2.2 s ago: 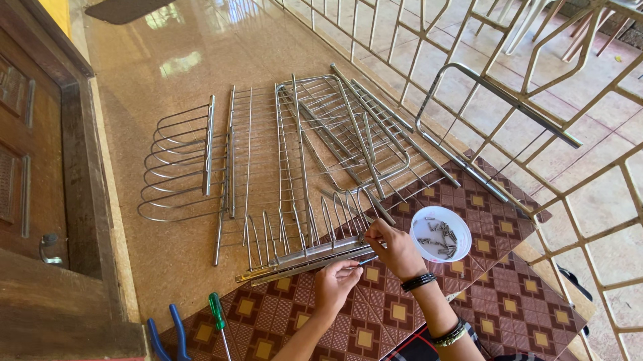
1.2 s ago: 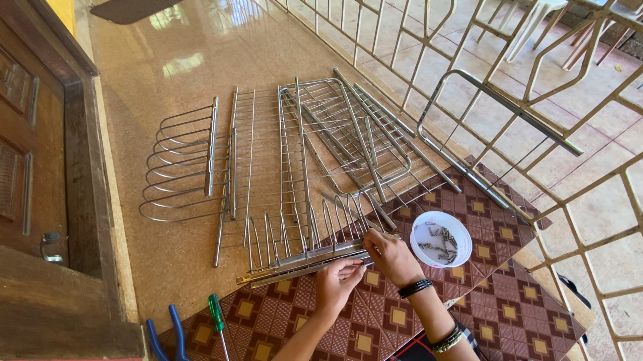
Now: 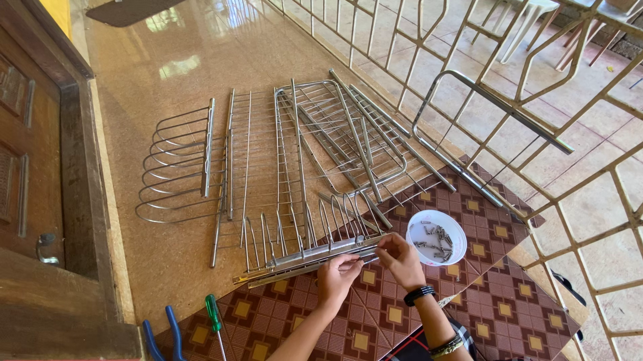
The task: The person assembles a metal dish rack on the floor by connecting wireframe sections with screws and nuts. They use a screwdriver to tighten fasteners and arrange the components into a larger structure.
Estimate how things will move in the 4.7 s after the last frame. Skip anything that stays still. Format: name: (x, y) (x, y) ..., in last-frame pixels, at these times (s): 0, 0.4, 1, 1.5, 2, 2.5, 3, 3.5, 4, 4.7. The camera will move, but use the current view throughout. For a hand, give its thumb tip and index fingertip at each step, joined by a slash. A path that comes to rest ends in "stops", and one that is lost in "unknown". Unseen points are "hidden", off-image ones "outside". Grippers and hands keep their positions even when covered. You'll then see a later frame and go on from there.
left hand: (361, 263)/(359, 259) (359, 258)/(355, 251) (355, 255)/(354, 249) (356, 256)/(351, 251) (354, 254)/(351, 260) (359, 259)/(355, 241) (352, 256)/(355, 241) stops
right hand: (378, 251)/(379, 247) (368, 257)/(360, 250) (364, 249)/(360, 248) (366, 247)/(361, 246) (363, 247)/(360, 246) (364, 247)/(356, 246) (362, 248)/(356, 244) (362, 249)/(360, 245) (363, 248)/(356, 246) (359, 249)/(351, 258)

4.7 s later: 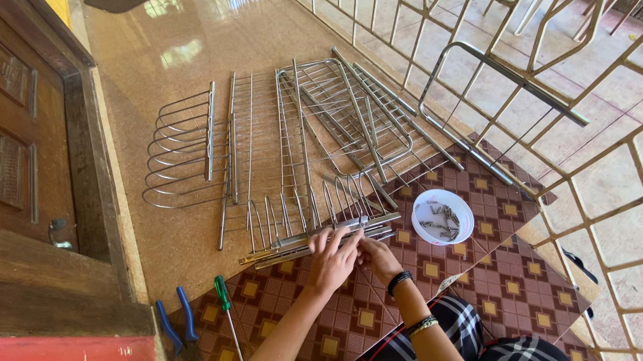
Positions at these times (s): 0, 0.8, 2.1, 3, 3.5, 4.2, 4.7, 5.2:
brown-handled screwdriver: hidden (333, 268) (367, 201) (365, 199) (366, 196) (368, 197) (367, 211) (374, 193)
left hand: (355, 246)/(358, 231) (321, 264)/(318, 260) (357, 240)/(357, 239) stops
right hand: (363, 237)/(356, 245) (343, 268)/(341, 250) (374, 208)/(363, 171) (372, 195)/(361, 166) (364, 193)/(358, 163) (362, 195)/(365, 162) (350, 204)/(348, 179) (379, 183)/(377, 155)

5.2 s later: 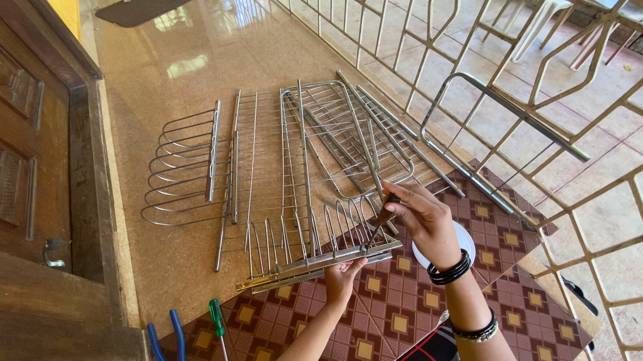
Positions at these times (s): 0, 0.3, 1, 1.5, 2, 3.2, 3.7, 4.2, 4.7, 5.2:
brown-handled screwdriver: (382, 219) (379, 221) (377, 224) (374, 226) (373, 229) (373, 224) (388, 312) outside outside (432, 356)
left hand: (365, 259)/(360, 255) (365, 259)/(360, 256) (363, 259)/(359, 258) (363, 259)/(360, 260) (364, 259)/(361, 259) (365, 260)/(360, 258) (364, 260)/(362, 258) (365, 261)/(364, 261) (377, 266)/(375, 263) (365, 261)/(365, 257)
right hand: (388, 208)/(386, 180) (386, 212)/(380, 187) (383, 220)/(376, 194) (378, 224)/(372, 200) (377, 225)/(372, 205) (371, 222)/(368, 192) (376, 270)/(372, 255) (376, 340)/(376, 320) (430, 332)/(452, 339) (428, 315)/(430, 321)

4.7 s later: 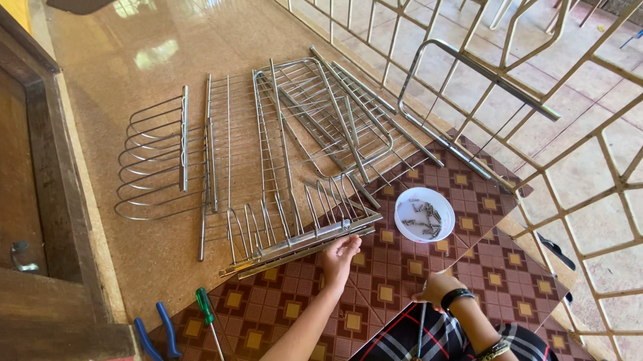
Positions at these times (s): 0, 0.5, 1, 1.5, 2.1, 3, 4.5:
brown-handled screwdriver: (421, 329) (415, 320) (356, 268) (362, 265) (384, 216) (356, 204) (354, 207)
left hand: (359, 241)/(358, 238) (347, 237)/(347, 233) (353, 247)/(361, 251) (369, 255)/(371, 257) (347, 243)/(350, 240) (344, 236)/(347, 235) (344, 235)/(346, 233)
right hand: (414, 299)/(434, 304) (411, 283)/(414, 289) (393, 213)/(388, 215) (370, 290)/(354, 271) (404, 218)/(408, 194) (373, 201)/(360, 177) (377, 208)/(354, 192)

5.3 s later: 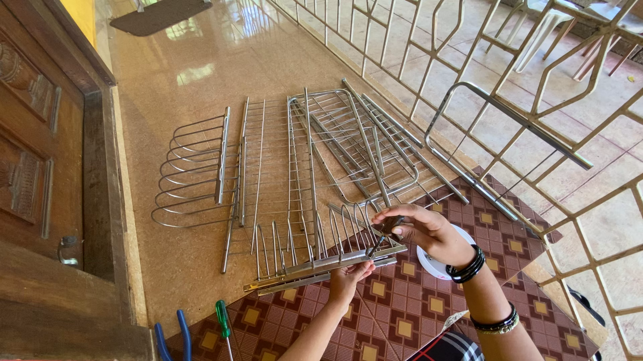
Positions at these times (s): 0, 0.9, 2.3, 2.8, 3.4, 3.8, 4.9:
right hand: (399, 234)/(383, 214) (391, 220)/(388, 196) (369, 220)/(369, 195) (373, 220)/(369, 199) (370, 222)/(370, 192) (373, 220)/(373, 191) (382, 218)/(372, 192)

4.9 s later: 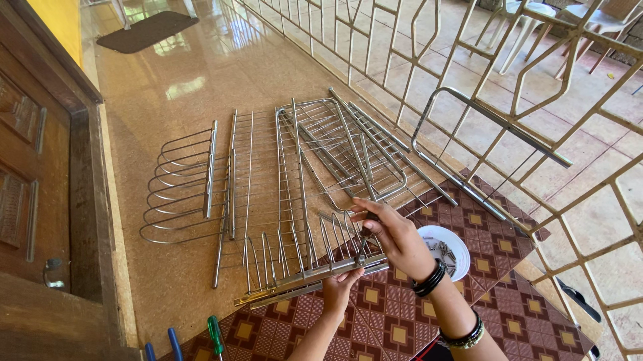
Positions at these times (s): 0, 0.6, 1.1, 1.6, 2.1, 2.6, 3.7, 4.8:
wire rack section with loops and labelled metal strip: (310, 266) (311, 265) (310, 265) (309, 265) (308, 265) (317, 267) (326, 277) (351, 244)
brown-handled screwdriver: (367, 233) (369, 237) (369, 236) (366, 241) (361, 244) (390, 282) hidden (364, 302)
left hand: (362, 271)/(357, 267) (361, 271)/(357, 267) (361, 271)/(356, 267) (361, 271)/(356, 267) (359, 270)/(356, 267) (334, 312)/(329, 315) (311, 312)/(305, 306) (264, 230)/(265, 257)
right hand: (367, 224)/(356, 198) (378, 228)/(356, 206) (382, 230)/(355, 206) (361, 235)/(351, 215) (349, 232)/(351, 213) (418, 247)/(417, 250) (393, 251)/(388, 263) (432, 218)/(418, 220)

